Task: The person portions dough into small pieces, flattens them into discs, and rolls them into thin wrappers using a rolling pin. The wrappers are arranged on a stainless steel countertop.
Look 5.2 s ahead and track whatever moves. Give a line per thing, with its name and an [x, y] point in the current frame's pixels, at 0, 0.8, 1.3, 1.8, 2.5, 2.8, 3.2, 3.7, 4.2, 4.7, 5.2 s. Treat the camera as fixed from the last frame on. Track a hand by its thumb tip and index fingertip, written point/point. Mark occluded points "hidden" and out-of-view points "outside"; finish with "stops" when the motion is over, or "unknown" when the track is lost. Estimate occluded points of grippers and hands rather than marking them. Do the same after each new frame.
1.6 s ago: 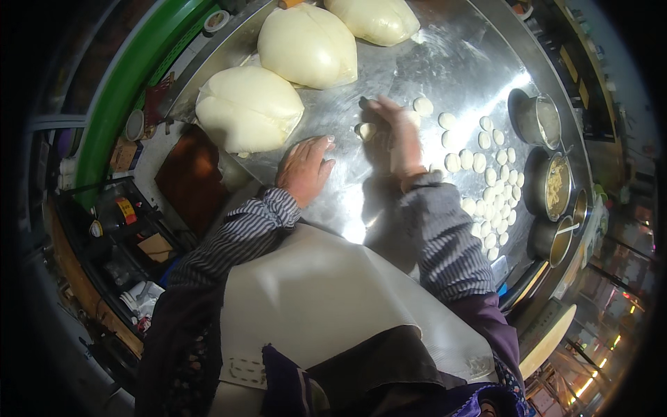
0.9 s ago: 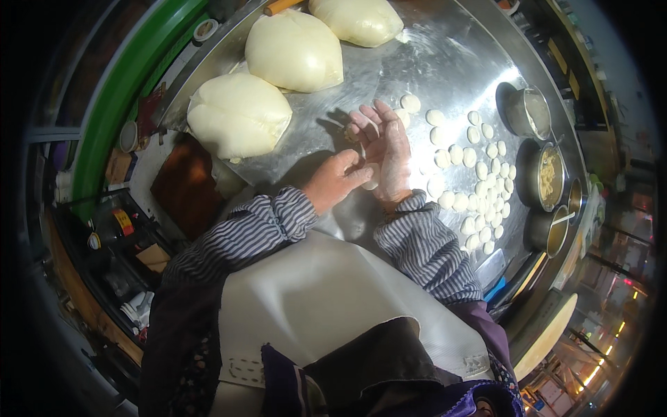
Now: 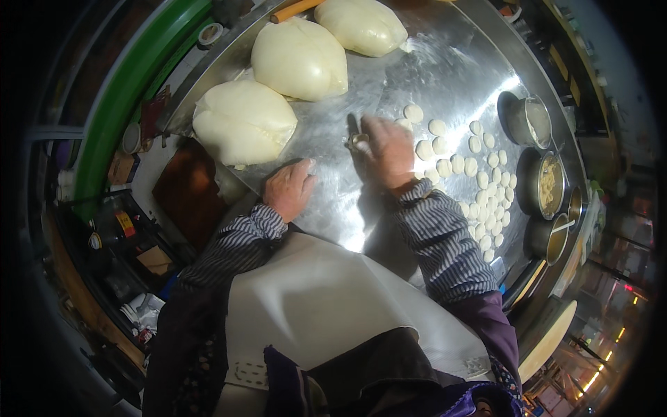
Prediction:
small white dough disc: [360, 143] [409, 174] [438, 195] stops
small white dough disc: [385, 173] [404, 156] hidden hidden hidden hidden hidden hidden hidden hidden hidden
left hand: [313, 179]/[309, 162] [309, 178]/[305, 160] [309, 171]/[305, 153] [308, 167]/[303, 151] [324, 179]/[320, 149] [406, 217]/[409, 179] [418, 267]/[456, 212] [217, 231]/[190, 211] [157, 232]/[141, 223] [146, 247]/[139, 238] [148, 233]/[137, 222]
right hand: [364, 144]/[371, 117] [336, 153]/[331, 129] [505, 149]/[479, 126] [391, 205]/[403, 172] [440, 256]/[469, 252] [434, 242]/[451, 216] [464, 239]/[447, 182] [456, 184]/[432, 158] [204, 124]/[203, 116] [169, 119]/[171, 114] [349, 29]/[355, 30]

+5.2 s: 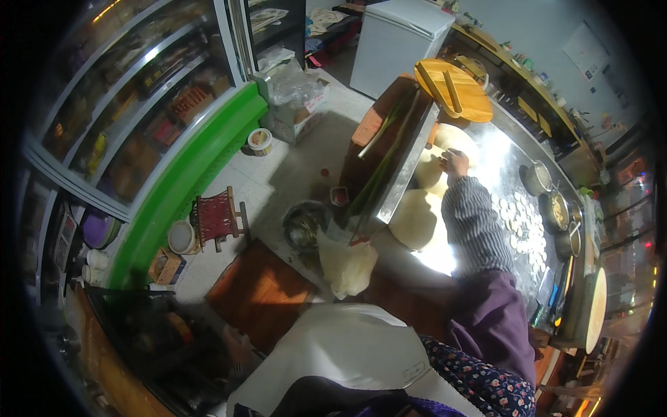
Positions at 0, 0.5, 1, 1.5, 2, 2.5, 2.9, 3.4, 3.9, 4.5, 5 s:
wooden rolling pin: [432, 137] [434, 127] [493, 238] [504, 289] [511, 273] [496, 281] [502, 282] [504, 280] [511, 274] stops
left hand: [245, 338]/[226, 326] [281, 353]/[259, 340] [309, 293]/[303, 275] [440, 281]/[453, 269] [482, 259]/[491, 243] [472, 278]/[478, 270] [482, 281]/[483, 274] [481, 281]/[484, 273] [479, 278]/[486, 267] stops
right hand: [445, 149]/[443, 148] [417, 128]/[414, 132] [476, 271]/[474, 258] [502, 306]/[504, 303] [506, 286]/[511, 277] [543, 197]/[543, 194] [521, 178]/[520, 176] [533, 172]/[531, 173] [564, 212]/[560, 214] [571, 192]/[568, 191] [576, 227]/[576, 213]

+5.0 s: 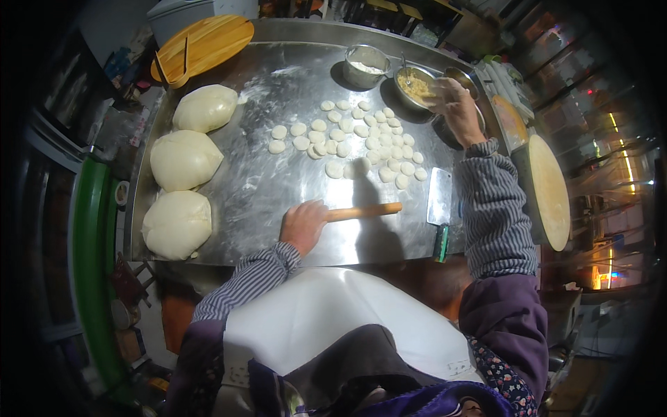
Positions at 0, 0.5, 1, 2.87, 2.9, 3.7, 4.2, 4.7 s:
wooden rolling pin: [352, 213] [348, 216] [352, 226] [355, 235] [355, 232] [355, 243] [354, 242] [351, 237]
small white dough disc: [335, 169] [335, 169] hidden [338, 225] [336, 223] [330, 223] stops
left hand: [323, 226]/[324, 209] [318, 217]/[319, 204] [330, 179]/[324, 171] [331, 218]/[327, 218] [333, 217]/[329, 217] [324, 216]/[319, 216] [322, 219]/[317, 217] [323, 223]/[316, 221]
right hand: [444, 99]/[433, 80] [352, 220]/[351, 198] [358, 232]/[355, 216] [343, 228]/[352, 197] [341, 220]/[351, 189] [343, 238]/[350, 207] [341, 240]/[346, 209] [335, 234]/[342, 201]

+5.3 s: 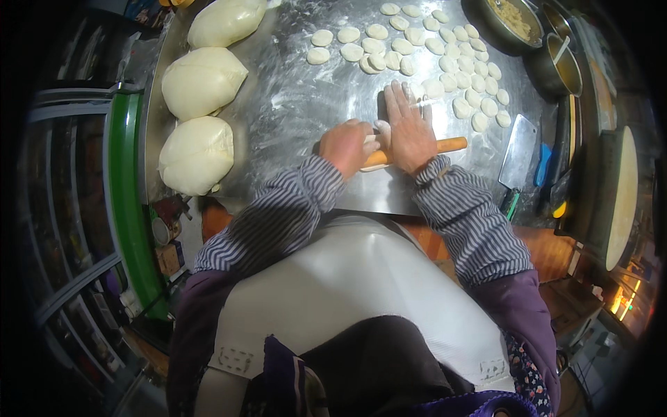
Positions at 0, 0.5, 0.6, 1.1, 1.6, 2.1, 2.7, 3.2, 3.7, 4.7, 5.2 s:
wooden rolling pin: [402, 153] [400, 154] [400, 173] [397, 164] [395, 163] [401, 185] [403, 187] [403, 184] [433, 190] [425, 178] [423, 191]
small white dough disc: [371, 154] [370, 158] [370, 155] [369, 158] [366, 152] [342, 45] [310, 7] stops
small white dough disc: [318, 55] [318, 55] [318, 55] [318, 55] [318, 55] [318, 55] [318, 55] [371, 89] [405, 133] [401, 162] [396, 161]
left hand: [374, 145]/[366, 137] [371, 144]/[362, 139] [368, 141]/[359, 137] [366, 140]/[360, 135] [368, 143]/[358, 138] [328, 30]/[326, 30] [317, 50]/[305, 43] [366, 91]/[363, 89] [395, 143]/[389, 137] [396, 152]/[390, 150] [388, 152]/[383, 150]
right hand: [376, 132]/[392, 96] [374, 134]/[391, 95] [379, 163]/[393, 123] [375, 151]/[389, 111] [371, 153]/[383, 113] [397, 197]/[389, 175] [395, 200]/[389, 177] [395, 195]/[390, 177] [424, 201]/[427, 182] [403, 157]/[419, 124] [399, 181]/[416, 145]

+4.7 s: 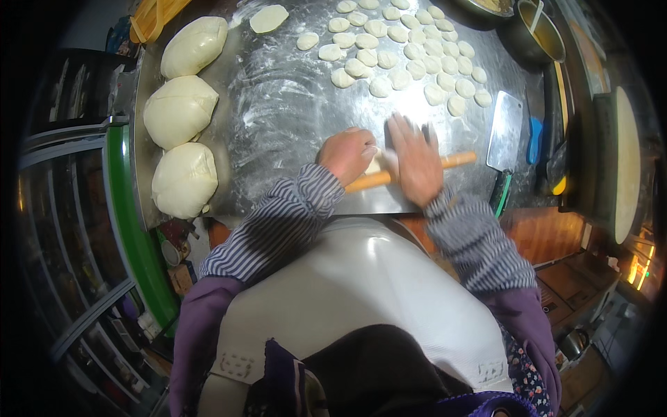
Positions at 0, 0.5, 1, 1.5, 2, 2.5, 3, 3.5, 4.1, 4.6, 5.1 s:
wooden rolling pin: [407, 172] [407, 186] [404, 186] [403, 186] [398, 182] [398, 174] [396, 170] [394, 166] [390, 153] [399, 180] [405, 179]
small white dough disc: [373, 161] [369, 160] [364, 158] [360, 160] [358, 164] [356, 160] [354, 156] [352, 154] [352, 155] [315, 110] [249, 46]
left hand: [374, 150]/[369, 148] [366, 151]/[361, 150] [360, 153]/[355, 149] [357, 154]/[351, 149] [356, 156]/[350, 154] [357, 158]/[349, 156] [353, 156]/[345, 154] [352, 157]/[345, 149] [352, 151]/[343, 144] [311, 95]/[309, 92] [309, 47]/[301, 43]
right hand: [382, 154]/[394, 118] [382, 179]/[394, 140] [380, 183]/[390, 144] [377, 184]/[387, 145] [372, 177]/[380, 138] [366, 166]/[375, 128] [361, 161]/[372, 122] [359, 156]/[369, 117] [353, 138]/[362, 99] [387, 197]/[379, 168] [391, 193]/[384, 169]

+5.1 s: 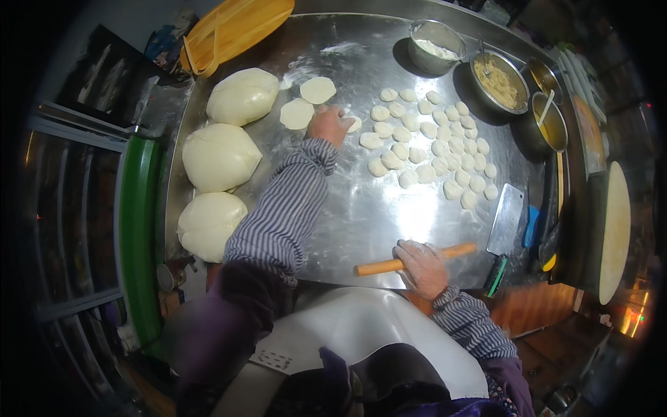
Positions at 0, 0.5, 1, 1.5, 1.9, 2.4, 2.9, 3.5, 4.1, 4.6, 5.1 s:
wooden rolling pin: [416, 260] [415, 260] [435, 260] [429, 259] [427, 263] [423, 260] [423, 252] [420, 237] [415, 259] stops
small white dough disc: [352, 124] [295, 192] [405, 247] [400, 245] [398, 243] [393, 245] [388, 242] [384, 241] [380, 239] [379, 236] [376, 234]
left hand: [347, 124]/[340, 118] [297, 190]/[286, 186] [403, 243]/[398, 235] [396, 232]/[392, 229] [392, 232]/[389, 224] [388, 234]/[383, 232] [384, 238]/[379, 235] [385, 227]/[378, 222] [377, 223]/[371, 216] [374, 223]/[368, 220] [369, 224]/[364, 218]
right hand: [402, 270]/[399, 249] [404, 268]/[399, 253] [421, 253]/[437, 225] [409, 246]/[423, 215] [405, 253]/[419, 222] [400, 253]/[414, 222] [394, 243]/[409, 210] [387, 219]/[402, 186] [389, 253]/[402, 221] [386, 259]/[399, 225] [383, 261]/[397, 227]

